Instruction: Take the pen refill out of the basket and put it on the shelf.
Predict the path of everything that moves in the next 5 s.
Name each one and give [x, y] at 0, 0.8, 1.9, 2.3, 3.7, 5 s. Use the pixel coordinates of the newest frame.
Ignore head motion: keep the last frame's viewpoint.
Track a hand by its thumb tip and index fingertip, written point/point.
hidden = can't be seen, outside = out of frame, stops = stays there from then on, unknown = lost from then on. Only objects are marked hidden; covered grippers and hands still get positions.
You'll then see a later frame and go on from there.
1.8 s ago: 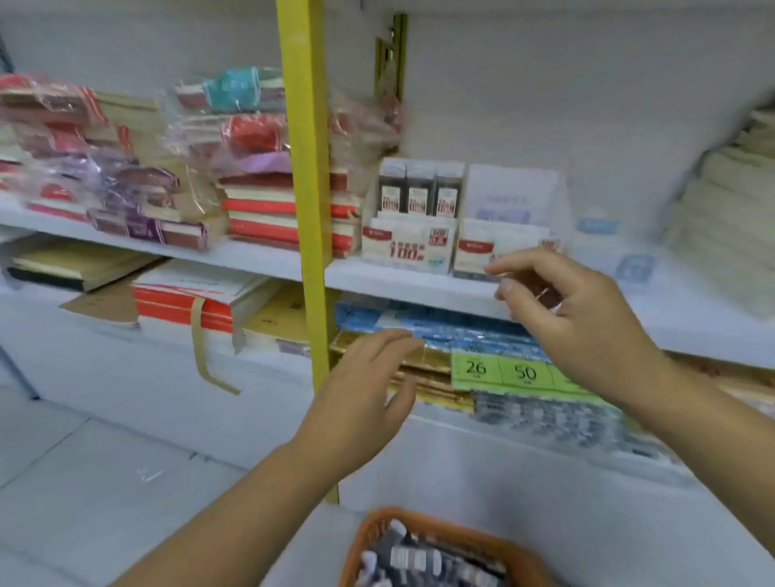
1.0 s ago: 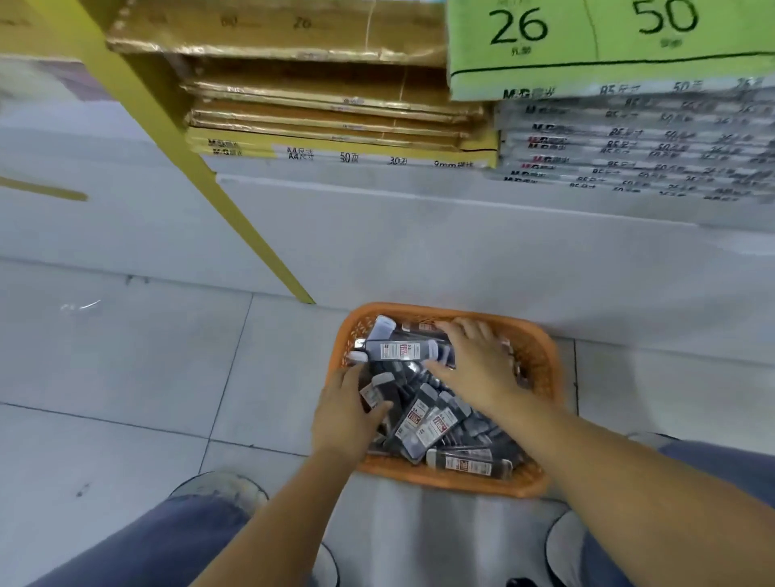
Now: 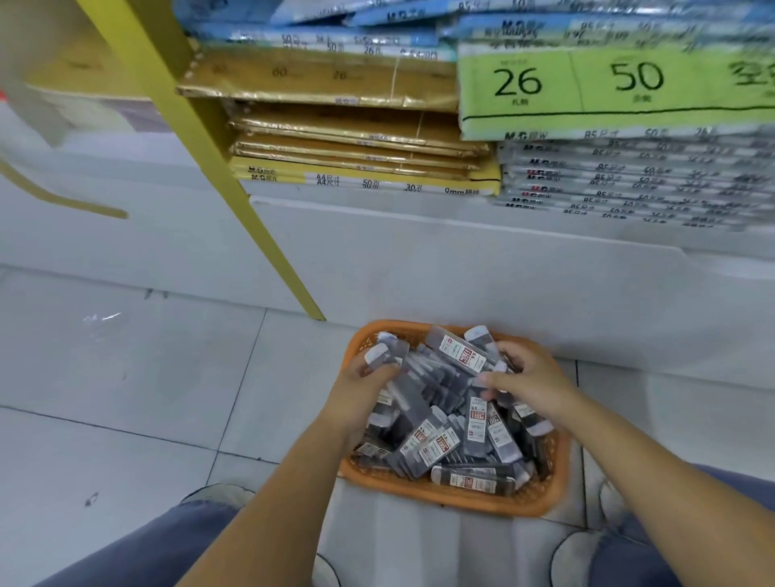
bunch of pencil lead refill cases: [379, 367] [455, 255] [303, 107] [284, 65] hidden hidden
pencil lead refill case: hidden hidden [413, 142] [378, 140] hidden hidden
left hand: [397, 364]/[399, 352] [501, 287]/[474, 230] [384, 19]/[393, 1] [388, 54]/outside unknown
right hand: [477, 379]/[477, 357] [541, 285]/[503, 217] outside outside unknown

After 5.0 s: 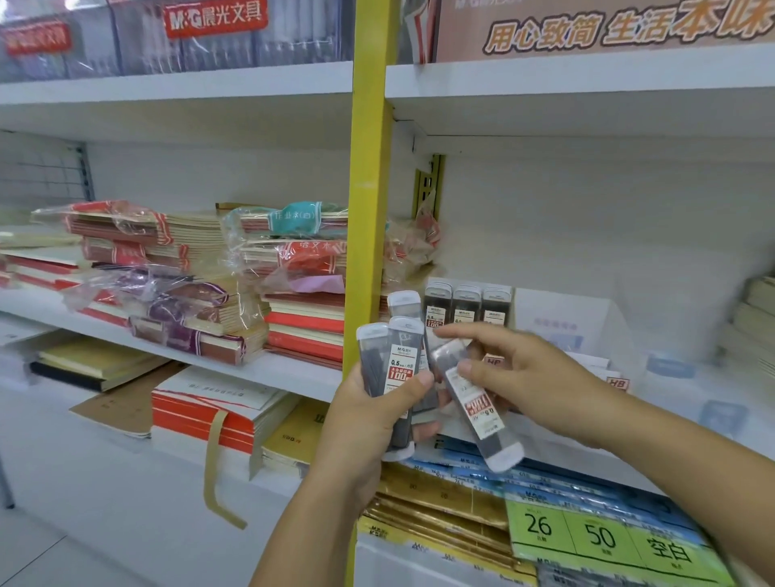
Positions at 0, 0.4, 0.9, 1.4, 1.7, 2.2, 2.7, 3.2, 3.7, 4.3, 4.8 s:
bunch of pencil lead refill cases: [392, 375] [369, 364] [379, 364] [394, 375] [405, 392] [378, 382] [364, 382] [390, 400] [368, 399] [368, 392] [375, 398]
pencil lead refill case: [477, 405] [457, 405] [503, 297] [492, 319] stops
pencil lead refill case: hidden hidden hidden hidden [435, 369] [454, 281] [433, 319] hidden hidden hidden hidden
pencil lead refill case: hidden hidden hidden hidden hidden hidden hidden [418, 367] [438, 307] [435, 313] [434, 315]
left hand: [438, 375]/[419, 348] [424, 367]/[397, 349] [419, 367]/[396, 340] [423, 379]/[414, 363] [437, 379]/[436, 364] [407, 372]/[403, 378] [396, 369]/[390, 379] [438, 384]/[429, 385] [377, 379]/[393, 367] [381, 368]/[389, 357] [400, 369]/[407, 358]
right hand: [452, 362]/[427, 326] [466, 446]/[455, 403] [509, 272]/[510, 257] [487, 288]/[481, 272] [437, 314]/[423, 314] [469, 248]/[471, 245] [442, 295]/[437, 289] [430, 326]/[428, 318] [437, 286]/[440, 281] [433, 284]/[434, 276] [413, 320]/[396, 304]

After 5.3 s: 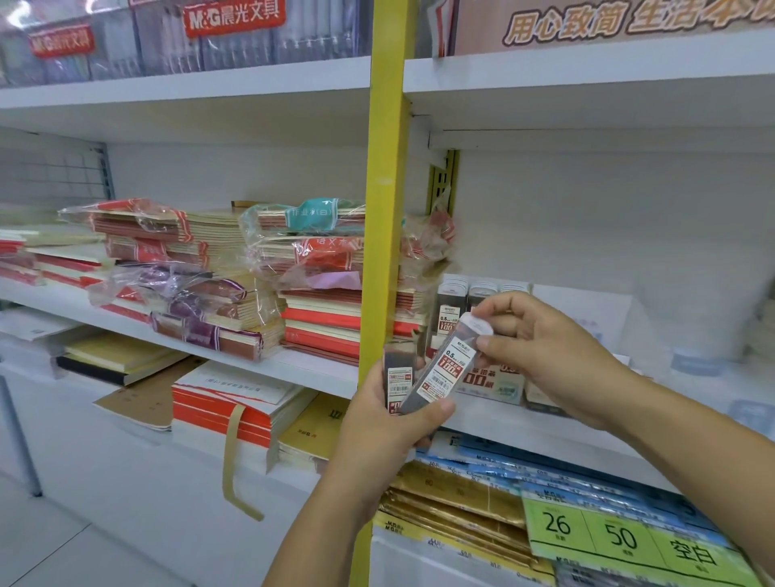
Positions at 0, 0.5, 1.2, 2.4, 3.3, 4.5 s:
pencil lead refill case: [446, 367] [460, 292] [448, 312] [448, 312] hidden hidden
pencil lead refill case: [398, 381] [395, 393] [415, 369] [463, 373] [453, 305] hidden
left hand: [451, 396]/[430, 364] [405, 374]/[415, 365] [423, 365]/[435, 350] [422, 369]/[428, 351] [457, 387]/[436, 333] outside
right hand: [468, 333]/[468, 317] [474, 267]/[470, 250] [468, 289]/[451, 283] [474, 373]/[465, 354] [450, 297]/[450, 266] outside

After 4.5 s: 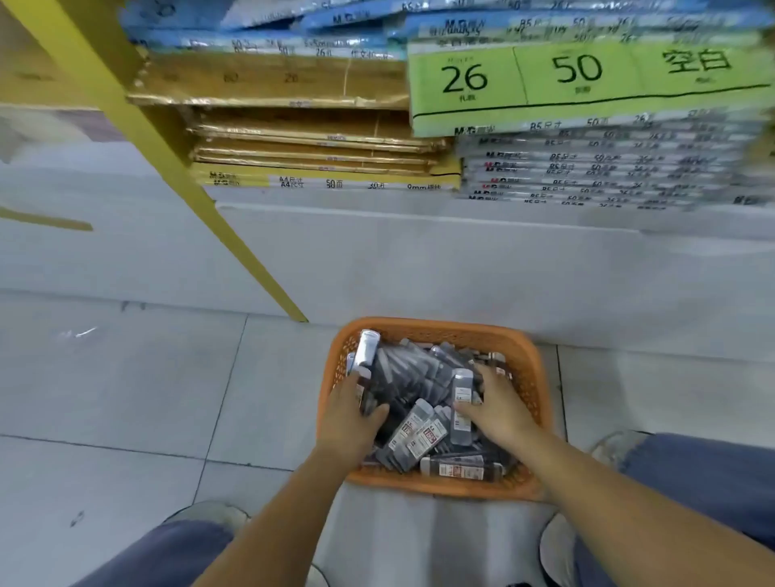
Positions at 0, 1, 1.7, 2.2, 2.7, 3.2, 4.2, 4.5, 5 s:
bunch of pencil lead refill cases: hidden [364, 367] [369, 289] [183, 39] hidden hidden hidden outside outside
pencil lead refill case: hidden [476, 394] [450, 261] outside hidden hidden hidden hidden hidden
left hand: [385, 407]/[374, 380] [376, 382]/[375, 363] [459, 265]/[442, 243] outside unknown
right hand: [452, 404]/[463, 368] [461, 388]/[464, 368] [427, 238]/[434, 185] outside unknown

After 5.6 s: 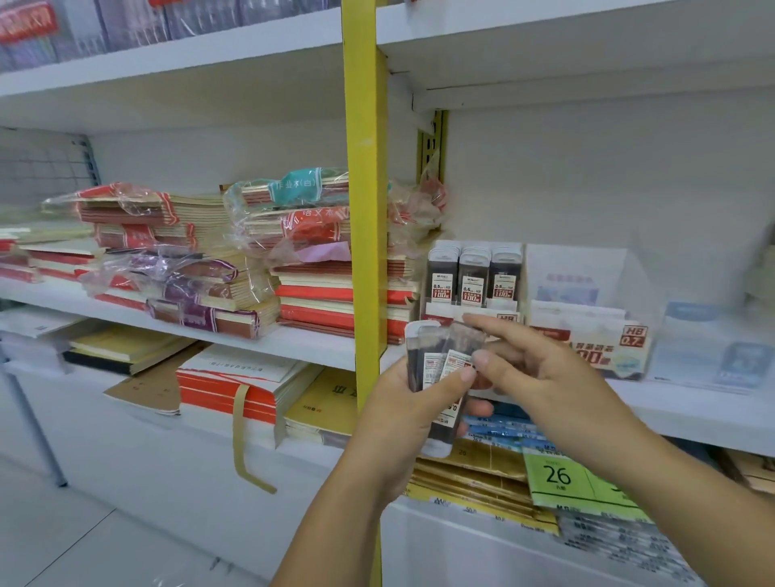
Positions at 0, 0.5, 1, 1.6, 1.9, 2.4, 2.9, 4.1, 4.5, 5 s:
bunch of pencil lead refill cases: [429, 381] [401, 383] [392, 370] [403, 370] [422, 377] hidden hidden hidden hidden hidden
pencil lead refill case: [454, 381] [486, 388] [500, 257] [504, 281] stops
pencil lead refill case: hidden hidden hidden hidden [432, 378] [481, 382] [480, 350] hidden hidden hidden
pencil lead refill case: hidden hidden hidden hidden hidden [401, 388] [395, 366] [457, 364] [481, 373] [505, 303]
left hand: [474, 366]/[475, 348] [445, 370]/[444, 363] [406, 354]/[425, 353] [416, 345]/[426, 337] [441, 356]/[444, 346] [445, 381]/[444, 371] [407, 353]/[415, 355] [457, 373]/[465, 361] [442, 380]/[438, 356] [450, 355]/[449, 321]
right hand: [471, 352]/[453, 317] [510, 410]/[495, 376] [491, 261]/[505, 201] [475, 268]/[472, 246] [479, 278]/[462, 267] [513, 373]/[505, 343] [477, 361]/[469, 276] [475, 332]/[463, 316] [513, 378]/[512, 357] [541, 290]/[550, 267]

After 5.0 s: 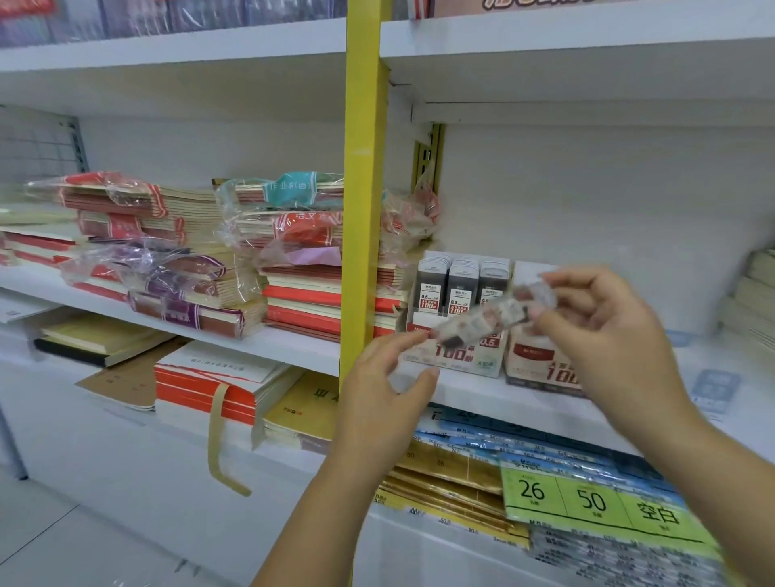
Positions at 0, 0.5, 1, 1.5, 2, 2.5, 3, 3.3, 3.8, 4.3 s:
pencil lead refill case: [490, 318] [472, 280] [459, 298] stops
bunch of pencil lead refill cases: hidden hidden hidden hidden hidden hidden outside outside outside [479, 518]
pencil lead refill case: hidden hidden hidden hidden hidden hidden outside outside outside [506, 486]
left hand: [433, 366]/[435, 333] [442, 372]/[422, 310] [445, 381]/[427, 318] outside outside outside outside outside outside [494, 495]/[495, 478]
right hand: [526, 308]/[535, 286] [482, 253]/[466, 236] [467, 275]/[452, 251] outside outside outside outside outside outside [509, 518]/[517, 478]

